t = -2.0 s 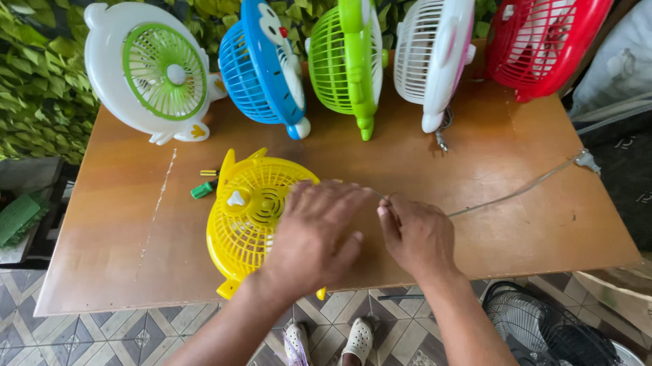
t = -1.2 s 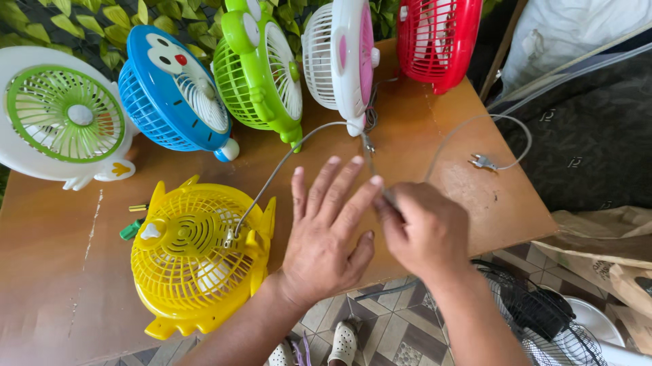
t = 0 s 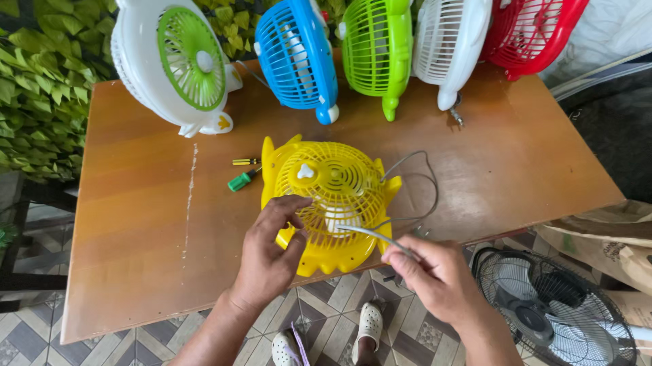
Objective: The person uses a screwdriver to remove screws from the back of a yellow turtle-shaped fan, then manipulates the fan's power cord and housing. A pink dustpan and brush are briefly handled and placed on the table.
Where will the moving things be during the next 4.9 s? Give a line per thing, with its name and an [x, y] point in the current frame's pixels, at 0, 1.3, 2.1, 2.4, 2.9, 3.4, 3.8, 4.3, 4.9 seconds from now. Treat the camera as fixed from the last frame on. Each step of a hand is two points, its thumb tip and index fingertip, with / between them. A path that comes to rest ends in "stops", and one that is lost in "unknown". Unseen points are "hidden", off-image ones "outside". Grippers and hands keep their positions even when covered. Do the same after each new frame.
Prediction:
grey power cord with plug: [392, 239] [428, 171] [390, 220] stops
yellow and black screwdriver: [246, 162] [246, 162] [246, 162] [240, 175] [231, 180] [212, 177] [198, 204] [177, 205] [146, 187]
stubby green screwdriver: [241, 181] [241, 181] [241, 181] [241, 181] [241, 181] [241, 181] [241, 181] [241, 181] [174, 195]
left hand: [301, 235]/[308, 204] [304, 279]/[300, 288] [241, 172]/[238, 156] [246, 192]/[238, 175] [231, 194]/[227, 192] [214, 193]/[211, 184] [218, 265]/[204, 253] [229, 317]/[225, 315] [233, 313]/[232, 300]
right hand: [391, 255]/[385, 259] [335, 243]/[346, 244] [247, 197]/[257, 194] [237, 195]/[247, 193] [220, 195]/[230, 194] [228, 201]/[237, 197] [193, 225]/[176, 216] [204, 226]/[187, 207] [178, 195]/[172, 190]

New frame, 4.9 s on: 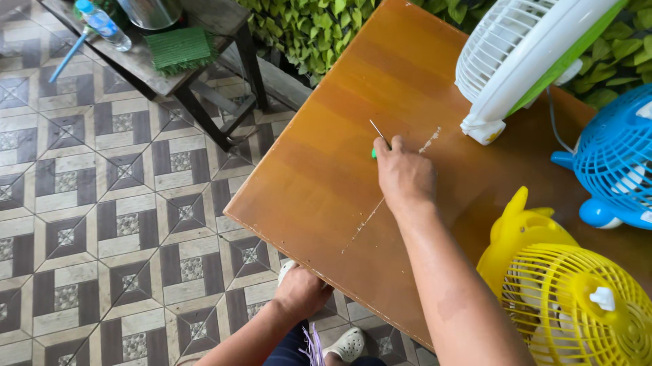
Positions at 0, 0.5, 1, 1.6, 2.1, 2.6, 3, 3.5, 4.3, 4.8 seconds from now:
yellow and black screwdriver: [382, 137] [375, 223] [383, 245] [319, 269] [360, 290] [423, 206] [370, 167] [364, 154] [369, 153] [401, 138]
stubby green screwdriver: [376, 153] [356, 230] [368, 253] [323, 279] [355, 293] [407, 242] [363, 197] [357, 185] [363, 191] [388, 179]
pink hand brush: hidden hidden hidden [275, 300] [256, 258] [362, 198] [363, 183] [365, 183] [375, 183] [398, 169]
pink dustpan: hidden hidden hidden [272, 307] [251, 267] [355, 205] [353, 201] [355, 201] [363, 209] [369, 205]
left hand: [330, 287]/[334, 273] [364, 270]/[358, 246] [363, 282]/[361, 275] [230, 338]/[235, 334] [202, 345]/[213, 334] [302, 193]/[308, 202] [321, 205]/[333, 173] [331, 189]/[340, 165] [331, 197]/[342, 176] [340, 182]/[347, 153]
right hand: [387, 160]/[386, 151] [357, 241]/[367, 222] [367, 266]/[376, 243] [316, 282]/[323, 265] [345, 294]/[336, 273] [401, 239]/[396, 225] [350, 208]/[364, 176] [354, 204]/[363, 175] [357, 206]/[365, 183] [377, 191]/[395, 156]

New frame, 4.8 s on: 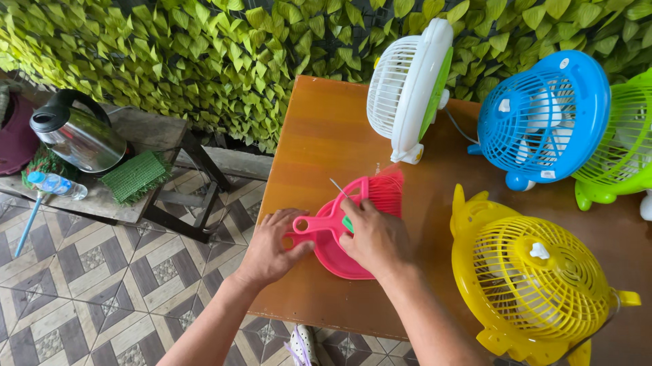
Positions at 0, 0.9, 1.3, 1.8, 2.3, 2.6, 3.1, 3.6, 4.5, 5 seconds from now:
yellow plastic fan: [532, 283] [532, 283] [532, 283] [532, 283] [532, 283] [532, 283] [532, 283] [514, 286] [521, 281] [525, 277]
yellow and black screwdriver: [342, 192] [364, 212] [375, 204] [389, 189] [378, 210] [401, 225] [510, 261] [633, 290] [512, 291] [505, 296]
stubby green screwdriver: [348, 224] [355, 234] [370, 225] [382, 204] [365, 202] stops
pink hand brush: [354, 208] [320, 165] [321, 155] stops
pink dustpan: [344, 249] [340, 238] [340, 238] [323, 231] stops
left hand: [311, 244]/[306, 217] [279, 159]/[284, 160] [301, 177]/[291, 164] [297, 212]/[297, 198] [288, 186]/[294, 169] [361, 210]/[361, 193] [434, 244]/[438, 245] [461, 208]/[447, 205] [433, 281]/[424, 261] [435, 282]/[428, 261]
right hand: [345, 237]/[346, 202] [341, 239]/[352, 226] [355, 229]/[365, 220] [369, 207]/[381, 198] [365, 233]/[374, 212] [403, 238]/[402, 218] [537, 268]/[532, 256] outside [525, 294]/[537, 293] [510, 307]/[527, 310]

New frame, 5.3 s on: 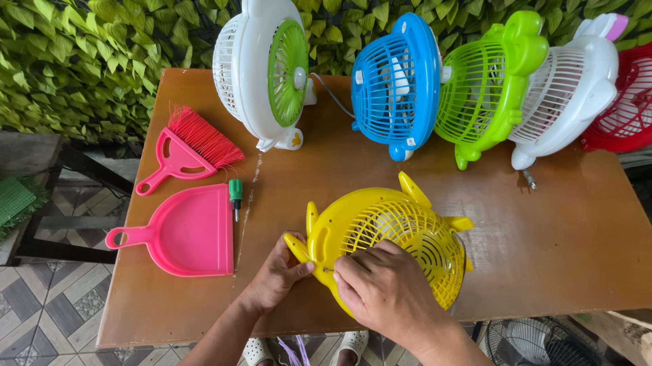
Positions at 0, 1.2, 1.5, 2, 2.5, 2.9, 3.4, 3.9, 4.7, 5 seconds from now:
left hand: [314, 263]/[309, 244] [315, 262]/[309, 242] [314, 260]/[309, 241] [314, 260]/[309, 244] [312, 263]/[302, 243] [320, 269]/[325, 259] [323, 269]/[324, 261] [329, 281]/[322, 274] [323, 276]/[323, 267] [321, 275]/[324, 270]
right hand: [338, 275]/[349, 277] [339, 281]/[307, 257] [330, 277]/[287, 259] [325, 270]/[275, 247] [324, 271]/[272, 251] [303, 257]/[281, 217] [317, 264]/[316, 256] [313, 282]/[322, 269] [326, 276]/[324, 270] [323, 278]/[317, 268]

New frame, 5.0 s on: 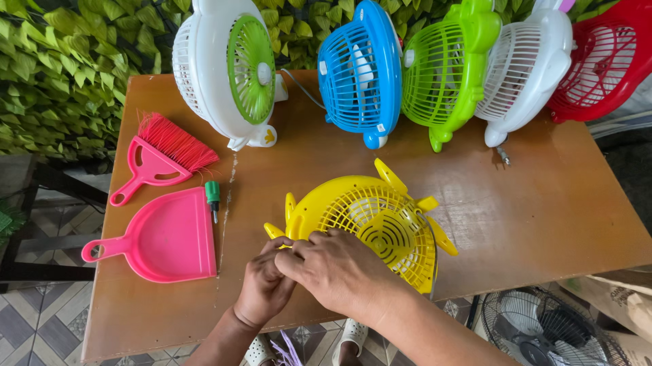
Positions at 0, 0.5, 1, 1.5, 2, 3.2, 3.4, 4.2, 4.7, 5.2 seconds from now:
left hand: [304, 268]/[306, 263] [307, 269]/[306, 259] [306, 276]/[301, 273] [300, 281]/[299, 272] [306, 274]/[303, 268] [300, 278]/[300, 263] [300, 278]/[303, 265] [305, 275]/[304, 260] [295, 278]/[300, 260] [299, 272]/[300, 263]
right hand: [303, 271]/[296, 260] [305, 267]/[302, 253] [298, 273]/[294, 257] [291, 278]/[280, 262] [298, 267]/[285, 253] [297, 272]/[292, 262] [295, 281]/[288, 269] [302, 278]/[300, 262] [307, 286]/[299, 272] [302, 283]/[292, 264]

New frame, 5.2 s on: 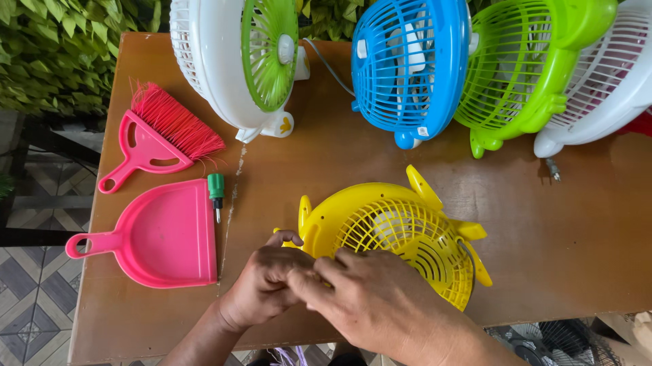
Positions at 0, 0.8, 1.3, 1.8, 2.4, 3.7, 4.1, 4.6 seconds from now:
yellow plastic fan: [389, 249] [398, 255] [394, 252] [400, 255] [389, 271] [402, 255] [400, 258] [404, 250]
yellow and black screwdriver: hidden hidden hidden hidden [356, 231] [303, 284] hidden hidden
left hand: [320, 288]/[322, 278] [321, 295]/[323, 276] [325, 299]/[326, 286] [319, 290]/[318, 273] [318, 269]/[308, 212] [291, 280]/[293, 245] [290, 281]/[292, 244] [291, 273]/[298, 266]
right hand: [326, 309]/[316, 285] [333, 307]/[325, 290] [332, 317]/[329, 297] [331, 309]/[327, 288] [355, 242]/[361, 230] [314, 291]/[311, 279] [286, 296]/[281, 283] [305, 298]/[305, 281]

